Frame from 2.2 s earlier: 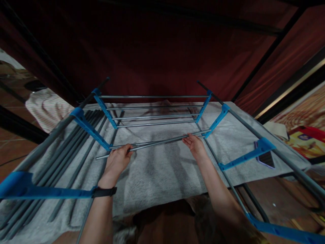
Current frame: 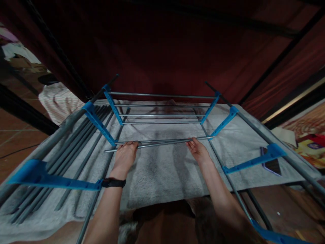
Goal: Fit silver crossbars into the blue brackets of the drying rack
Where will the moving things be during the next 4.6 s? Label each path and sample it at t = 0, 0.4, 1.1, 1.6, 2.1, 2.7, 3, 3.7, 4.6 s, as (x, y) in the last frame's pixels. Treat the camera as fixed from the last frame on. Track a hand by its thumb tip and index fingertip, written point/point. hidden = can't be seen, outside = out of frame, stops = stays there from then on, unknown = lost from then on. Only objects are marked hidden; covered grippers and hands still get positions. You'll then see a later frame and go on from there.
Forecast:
silver metal crossbar: (164, 144) (161, 144) (162, 142) (163, 141) (163, 141) (163, 141) (163, 141) (163, 138) (163, 134)
left hand: (136, 148)/(139, 148) (137, 149)/(139, 148) (140, 149)/(141, 147) (141, 148)/(141, 146) (141, 148)/(141, 145) (141, 147)/(142, 145) (140, 147)/(142, 145) (139, 142)/(141, 140) (128, 138)/(130, 130)
right hand: (193, 139)/(194, 139) (191, 138)/(193, 139) (192, 137)/(194, 137) (195, 135)/(196, 135) (195, 135)/(196, 134) (195, 135)/(196, 135) (195, 134)/(197, 135) (195, 134)/(195, 133) (184, 133)/(184, 133)

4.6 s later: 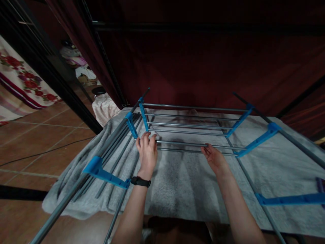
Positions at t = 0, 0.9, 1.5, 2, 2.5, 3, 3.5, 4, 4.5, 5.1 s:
left hand: (155, 144)/(157, 137) (140, 139)/(137, 134) (140, 138)/(138, 135) (140, 138)/(138, 135) (140, 138)/(138, 135) (140, 141)/(138, 135) (140, 141)/(139, 137) (140, 139)/(139, 138) (139, 142)/(140, 138) (139, 144)/(141, 140)
right hand: (208, 145)/(208, 145) (210, 144)/(210, 146) (209, 144)/(209, 146) (208, 144)/(206, 145) (158, 143)/(152, 141) (142, 141)/(137, 140) (133, 139)/(138, 138) (134, 139)/(138, 139) (135, 140)/(137, 140) (141, 141)/(140, 142)

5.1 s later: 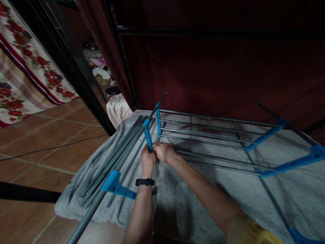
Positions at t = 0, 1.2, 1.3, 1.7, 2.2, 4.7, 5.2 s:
silver metal crossbar: (198, 158) (203, 157) (202, 157) (201, 155) (202, 152) stops
left hand: (152, 151)/(154, 147) (152, 152)/(154, 150) (152, 152)/(153, 151) (154, 149)/(151, 151) (162, 154)/(154, 147) unknown
right hand: (156, 148)/(154, 149) (158, 151)/(159, 152) (158, 152)/(159, 152) (167, 155)/(163, 150) (204, 178)/(199, 173) (207, 190)/(201, 188) (212, 192)/(206, 189)

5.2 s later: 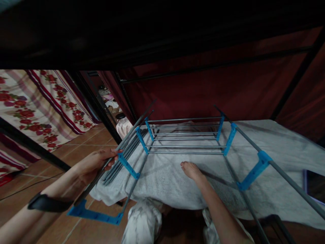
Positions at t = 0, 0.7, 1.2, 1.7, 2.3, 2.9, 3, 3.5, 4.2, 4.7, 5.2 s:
silver metal crossbar: hidden (141, 149) (146, 152) (153, 169) (161, 182) (170, 178) (172, 175) (181, 164) (181, 157) (177, 156) (177, 157)
right hand: (183, 167)/(181, 168) (183, 167)/(180, 167) (177, 163)/(174, 163) (175, 160)/(174, 160) (184, 161)/(181, 161) (200, 158)/(198, 158) (203, 158)/(202, 158) (212, 158)/(211, 157) (209, 156)/(209, 155) (205, 156)/(205, 156) (205, 157)/(204, 156)

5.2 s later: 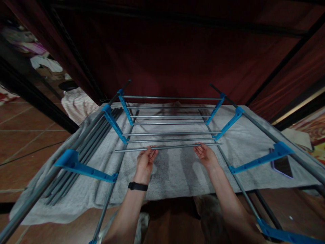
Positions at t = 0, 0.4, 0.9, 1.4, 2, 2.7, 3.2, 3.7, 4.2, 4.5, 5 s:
silver metal crossbar: (170, 147) (171, 147) (166, 147) (163, 148) (163, 144) (154, 132) (146, 127) (141, 123) (139, 120) (138, 119) (135, 112)
left hand: (151, 149)/(150, 149) (155, 146)/(153, 148) (164, 148)/(162, 147) (167, 149)/(165, 148) (174, 146)/(171, 144) (180, 141)/(177, 137) (177, 139)/(173, 135) (175, 138)/(172, 136) (171, 136)/(168, 134) (173, 137)/(169, 135) (179, 142)/(175, 138)
right hand: (200, 145)/(201, 144) (211, 147)/(212, 145) (208, 146)/(209, 145) (214, 150)/(216, 147) (215, 151)/(217, 150) (204, 148)/(207, 147) (198, 149)/(199, 148) (194, 149)/(192, 148) (187, 152)/(187, 150) stops

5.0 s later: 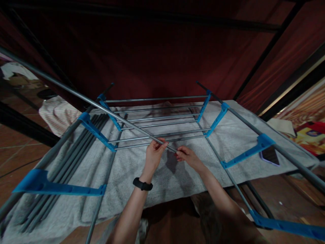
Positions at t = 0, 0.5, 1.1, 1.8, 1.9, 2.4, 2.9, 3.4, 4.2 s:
silver metal crossbar: (118, 118) (120, 118) (125, 110) (140, 99) (138, 99) (134, 100) (135, 100) (135, 99) (122, 118)
left hand: (168, 144)/(164, 141) (169, 146)/(164, 141) (171, 147)/(168, 142) (174, 152)/(172, 146) (174, 152)/(172, 146) (173, 152)/(170, 147) (172, 152)/(171, 147) (171, 151)/(170, 145) (160, 141)/(159, 137)
right hand: (176, 153)/(177, 153) (176, 154)/(175, 150) (177, 155)/(173, 153) (175, 157)/(170, 156) (175, 158)/(169, 156) (172, 159)/(172, 161) (173, 160)/(172, 162) (175, 160)/(174, 162) (179, 158)/(176, 156)

